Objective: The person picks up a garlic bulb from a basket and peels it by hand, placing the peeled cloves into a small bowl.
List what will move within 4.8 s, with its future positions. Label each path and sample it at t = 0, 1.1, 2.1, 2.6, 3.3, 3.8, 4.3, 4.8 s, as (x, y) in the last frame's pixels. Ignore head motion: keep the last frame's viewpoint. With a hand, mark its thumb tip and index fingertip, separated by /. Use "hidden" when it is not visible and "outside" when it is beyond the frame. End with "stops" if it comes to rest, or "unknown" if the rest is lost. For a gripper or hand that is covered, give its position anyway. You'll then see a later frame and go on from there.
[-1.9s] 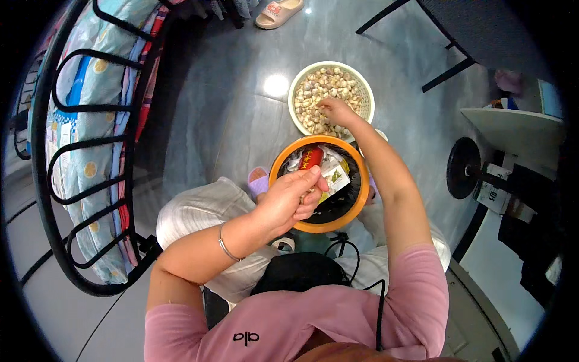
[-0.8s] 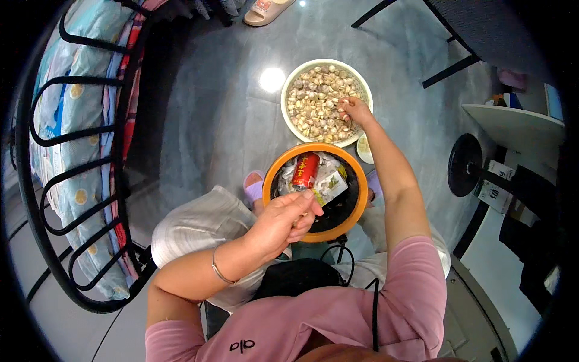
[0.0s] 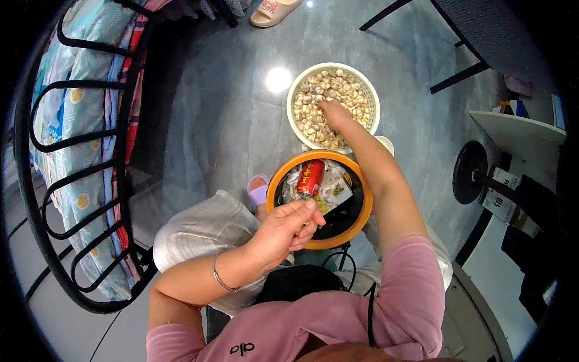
right hand: (328, 111)/(322, 106) (316, 123)/(314, 116) (342, 102)/(342, 95) (327, 114)/(328, 107) (340, 102)/(334, 103) (344, 101)/(336, 102) (346, 102)/(337, 96) (354, 101)/(350, 92)

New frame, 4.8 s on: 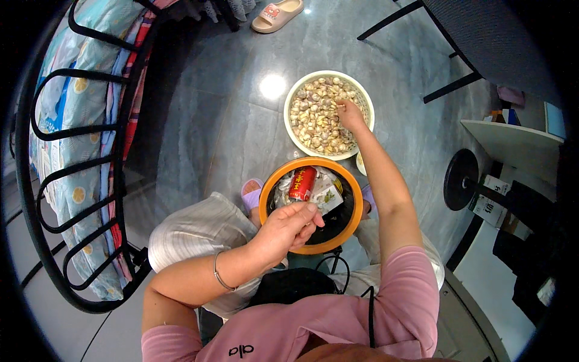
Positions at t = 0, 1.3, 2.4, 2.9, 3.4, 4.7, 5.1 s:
handful of garlic cloves: hidden hidden (331, 118) (333, 115) (320, 152) (287, 233) (297, 237)
left hand: (310, 203)/(316, 222) (309, 201)/(315, 222) (307, 200)/(314, 218) (306, 196)/(314, 213) (273, 159)/(290, 162) (276, 215)/(309, 207) (286, 219)/(320, 212)
right hand: (341, 107)/(338, 99) (316, 112)/(318, 105) (333, 108)/(324, 108) (339, 102)/(328, 105) (325, 171)/(305, 140) (354, 206)/(338, 190) (333, 250)/(335, 235)

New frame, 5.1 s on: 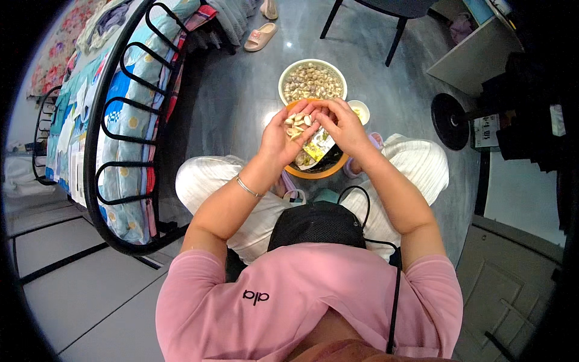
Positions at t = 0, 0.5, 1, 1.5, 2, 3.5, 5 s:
handful of garlic cloves: (298, 125) (300, 127) (303, 139) hidden hidden hidden hidden
left hand: (285, 106)/(307, 99) (293, 109)/(313, 104) (310, 116)/(315, 119) (311, 120)/(312, 124) (307, 118)/(309, 121) (319, 122)/(318, 131) (317, 121)/(320, 132)
right hand: (321, 113)/(318, 102) (314, 124)/(318, 116) (320, 115)/(320, 114) (322, 120)/(323, 118) (323, 119)/(322, 117) (322, 121)/(320, 120) (324, 116)/(318, 115)

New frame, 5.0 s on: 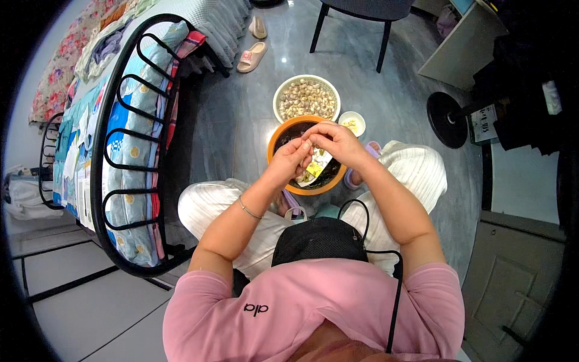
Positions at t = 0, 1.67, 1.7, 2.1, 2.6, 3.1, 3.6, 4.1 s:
left hand: (308, 139)/(312, 150) (305, 137)/(309, 144) (304, 136)/(309, 144) (304, 137)/(308, 144) (301, 134)/(310, 143) (303, 137)/(308, 145) (299, 134)/(303, 140) (296, 133)/(298, 138)

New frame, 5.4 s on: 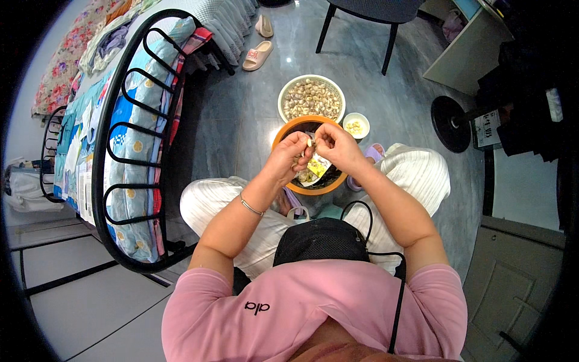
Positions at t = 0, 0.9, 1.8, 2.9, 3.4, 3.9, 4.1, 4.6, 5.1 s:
right hand: (318, 141)/(320, 140) (323, 136)/(322, 134) (312, 139)/(312, 136) (311, 142)/(316, 139) (313, 140)/(315, 139) (315, 143)/(318, 141) (317, 141)/(319, 140) (327, 129)/(323, 132) (313, 139)/(318, 137)

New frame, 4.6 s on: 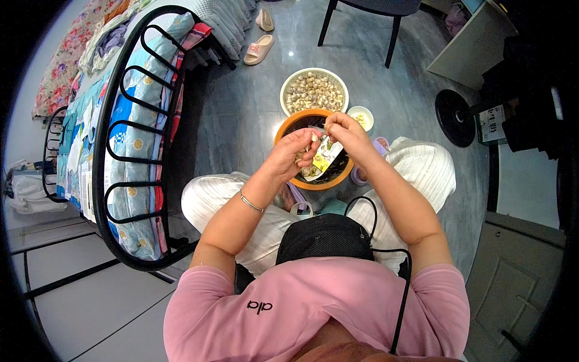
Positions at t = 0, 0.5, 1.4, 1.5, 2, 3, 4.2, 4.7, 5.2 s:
right hand: (329, 123)/(326, 126) (316, 134)/(320, 131) (319, 135)/(325, 135) (319, 135)/(324, 137) (321, 125)/(322, 131) (321, 133)/(322, 134) stops

